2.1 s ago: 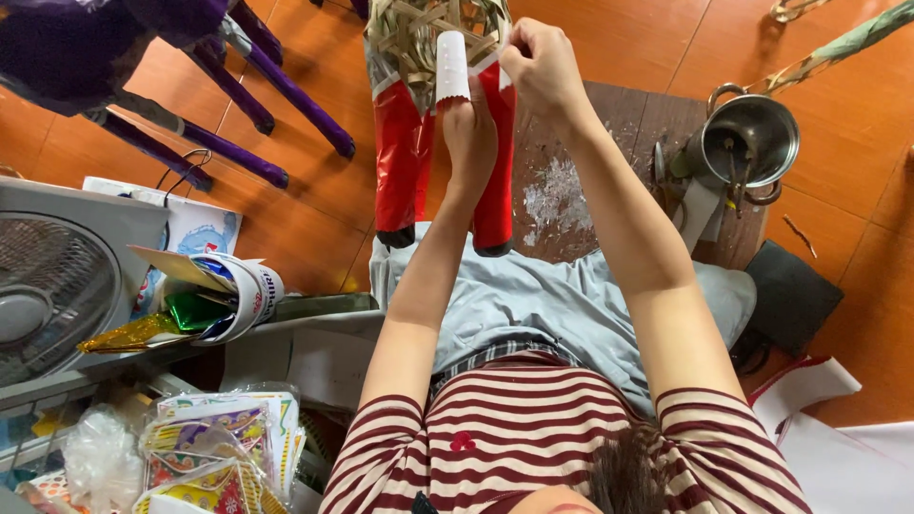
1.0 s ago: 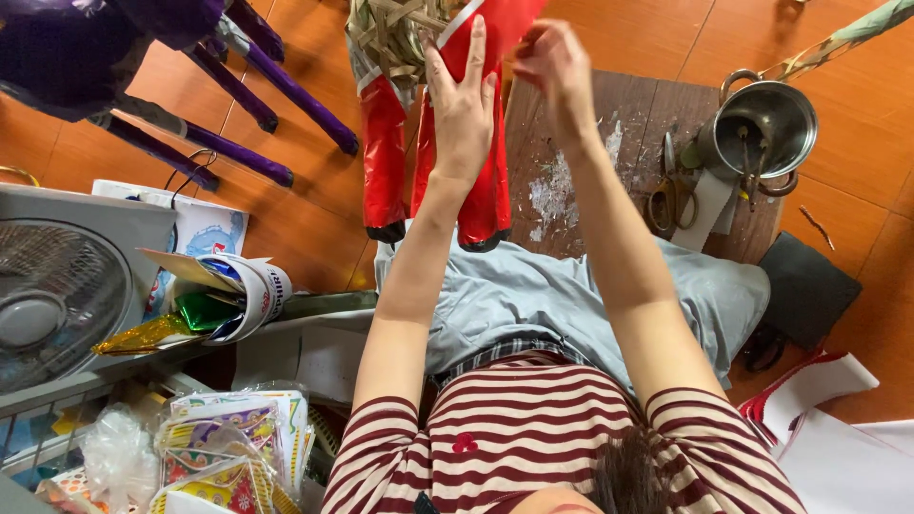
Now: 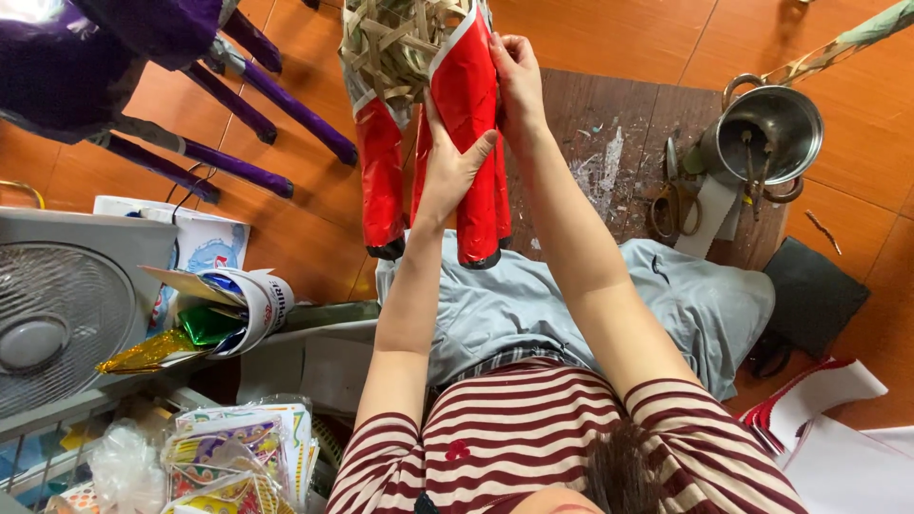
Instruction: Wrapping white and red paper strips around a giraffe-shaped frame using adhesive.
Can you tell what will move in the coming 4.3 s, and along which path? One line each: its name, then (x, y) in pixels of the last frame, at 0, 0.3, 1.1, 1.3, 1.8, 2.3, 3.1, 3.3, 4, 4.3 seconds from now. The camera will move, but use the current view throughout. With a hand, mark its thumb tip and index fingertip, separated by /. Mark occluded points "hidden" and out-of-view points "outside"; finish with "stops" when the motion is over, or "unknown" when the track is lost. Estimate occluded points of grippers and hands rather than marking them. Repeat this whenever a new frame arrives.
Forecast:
red and white paper strip: (464, 71) (460, 76) (489, 48) stops
bundle of red and white paper strips: (814, 391) (814, 391) (814, 391) (814, 391) (814, 391) (814, 391) (820, 432) (827, 428) (854, 442) (833, 441)
left hand: (495, 132)/(422, 86) (490, 132)/(419, 91) (430, 171)/(470, 148) (492, 223)/(510, 226) (562, 237)/(565, 238) (563, 243)/(567, 244) (555, 243)/(560, 245) (549, 242)/(554, 244) (691, 406)/(716, 412) (694, 424)/(719, 429)
right hand: (496, 35)/(495, 42) (496, 35)/(497, 35) (591, 89)/(575, 82) (681, 217)/(694, 202) (816, 450)/(823, 447) unknown

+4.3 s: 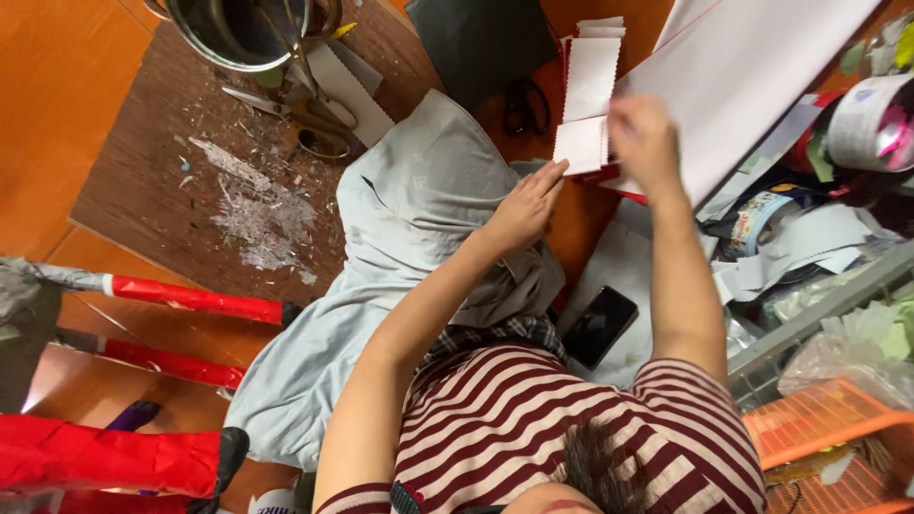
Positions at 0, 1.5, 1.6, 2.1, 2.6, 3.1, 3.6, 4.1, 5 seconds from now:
red and white paper strip: hidden hidden hidden hidden hidden (188, 336) (195, 318) (180, 340) (151, 314)
bundle of red and white paper strips: (583, 140) (263, 358) (263, 359) (290, 357) (311, 342) (514, 69) (653, 119) (547, 210) (547, 210)
left hand: (551, 198)/(565, 171) (272, 328)/(227, 322) (272, 328)/(228, 324) (287, 322)/(225, 323) (285, 327)/(253, 320) (170, 381)/(145, 374) (190, 353)/(138, 354) (176, 358)/(129, 366) (173, 322)/(158, 321)
right hand: (598, 128)/(603, 103) (320, 300)/(318, 297) (315, 292)/(315, 288) (316, 291)/(293, 275) (343, 291)/(328, 286) (543, 92)/(529, 83) (683, 145)/(745, 126) (199, 313)/(103, 299) (96, 296)/(132, 294)

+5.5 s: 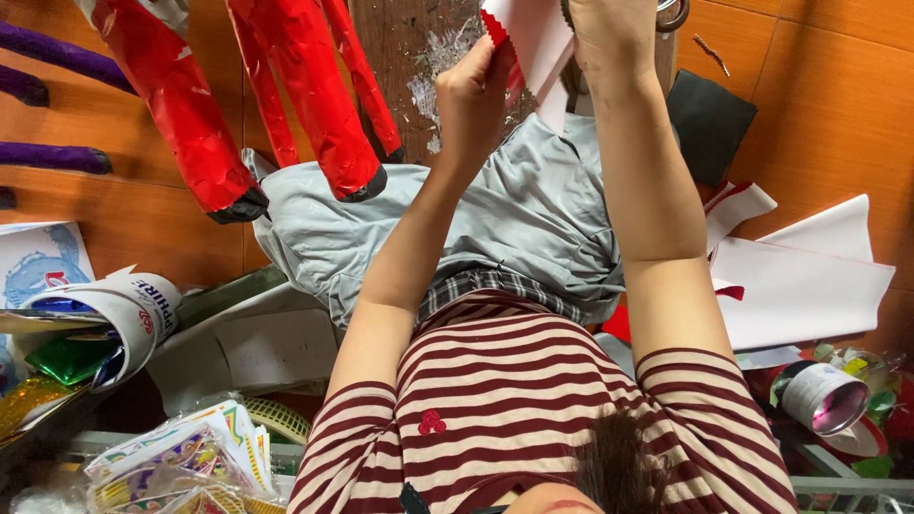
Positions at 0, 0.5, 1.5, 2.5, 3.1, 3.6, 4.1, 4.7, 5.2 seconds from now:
red and white paper strip: (528, 36) (533, 67) (510, 107) (471, 89) (471, 73) (467, 90) (456, 87) (453, 77) (450, 61)
red and white paper strip: hidden hidden hidden hidden (506, 12) (464, 19) stops
long-handled glue swab: (676, 11) (676, 11) (676, 11) (676, 11) (676, 11) outside (460, 77) (449, 160) (473, 155)
left hand: (507, 51)/(511, 39) (479, 103)/(479, 40) (487, 146)/(488, 136) (485, 99)/(475, 68) (474, 146)/(467, 126) (457, 157)/(444, 144) (452, 152)/(446, 146) (452, 154)/(463, 150) (439, 89)/(461, 82)

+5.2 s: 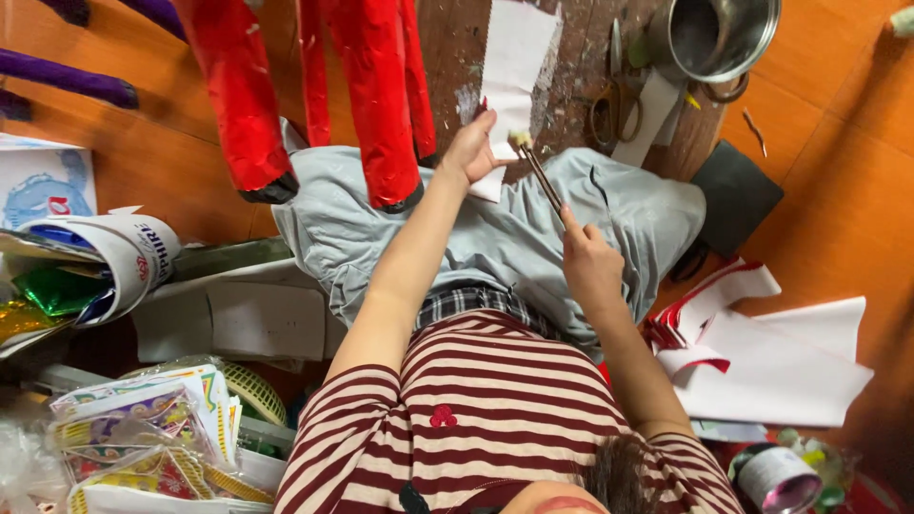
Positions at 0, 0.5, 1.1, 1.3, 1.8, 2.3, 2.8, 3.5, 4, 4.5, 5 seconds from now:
red and white paper strip: (510, 89) (496, 116) (559, 83) (519, 118) (354, 257) (381, 66) (348, 42) outside outside outside outside
long-handled glue swab: (541, 177) (689, 75) (763, 82) stops
left hand: (493, 111)/(515, 110) (485, 107)/(497, 100) (542, 102)/(551, 75) (447, 112)/(494, 50) (251, 259)/(248, 247) (305, 86)/(312, 80) (199, 66)/(204, 68) (361, 41)/outside outside (315, 71)/(335, 12) outside
right hand: (557, 237)/(554, 212) (671, 128)/(681, 112) (573, 134)/(571, 119) (559, 185)/(563, 164) (434, 275)/(439, 273) (400, 53)/(399, 65) outside outside outside outside outside

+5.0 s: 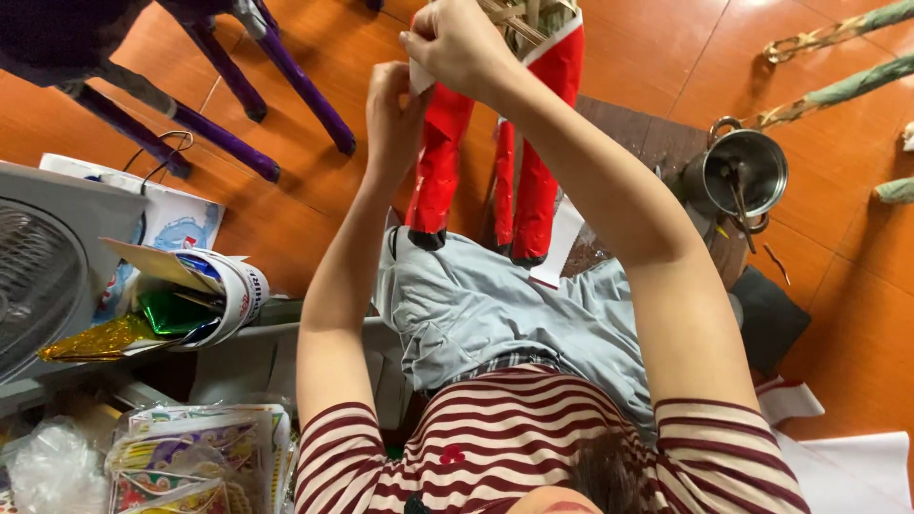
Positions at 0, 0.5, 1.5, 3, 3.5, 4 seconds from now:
red and white paper strip: (426, 79) (431, 84) (431, 113) (423, 112) stops
red and white paper strip: (563, 240) (563, 240) (563, 240) (563, 240) (590, 224) (573, 227)
long-handled glue swab: (740, 207) (740, 207) (740, 207) (740, 207) (750, 212) (716, 196)
left hand: (435, 88)/(420, 77) (403, 70)/(417, 74) (425, 79)/(437, 74) (509, 240)/(511, 241) (555, 277)/(542, 248) (555, 261)/(548, 249)
right hand: (405, 29)/(426, 50) (429, 80)/(435, 16) (426, 31)/(421, 13) (635, 235)/(640, 217) (741, 237)/(752, 235) (718, 231)/(707, 236)

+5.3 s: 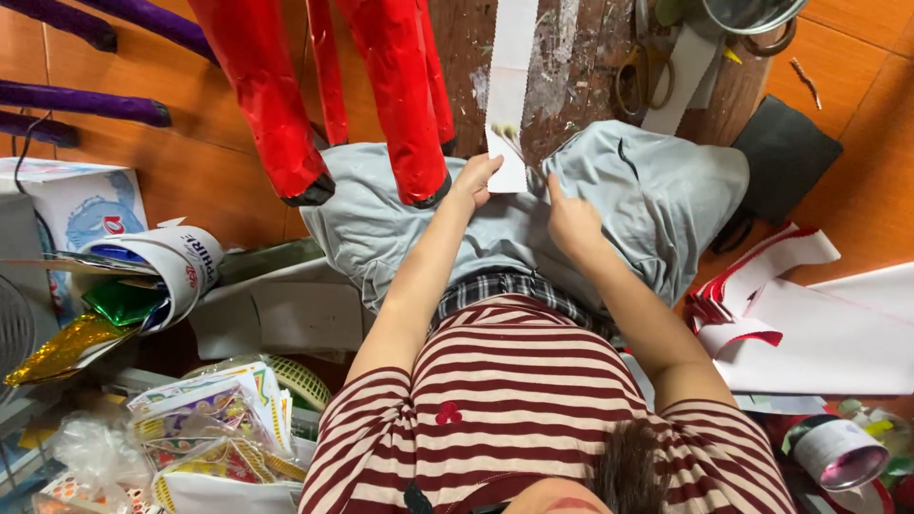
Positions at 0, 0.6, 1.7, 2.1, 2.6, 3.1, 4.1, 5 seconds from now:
red and white paper strip: (508, 86) (521, 79) (573, 66) (594, 42) (100, 366) (358, 366) (358, 95) (299, 67)
long-handled glue swab: (523, 154) (555, 108) (775, 20) (734, 68) stops
left hand: (505, 155)/(517, 153) (507, 110)/(525, 108) (542, 63)/(574, 53) (575, 34)/(590, 6) (281, 148)/(264, 108) (356, 219)/(347, 212) (255, 21)/(244, 12) (338, 10)/outside
right hand: (558, 207)/(555, 166) (583, 178)/(581, 144) (754, 95)/(757, 88) (661, 74)/(631, 66) (470, 261)/(452, 264) (434, 286)/(441, 300) outside outside

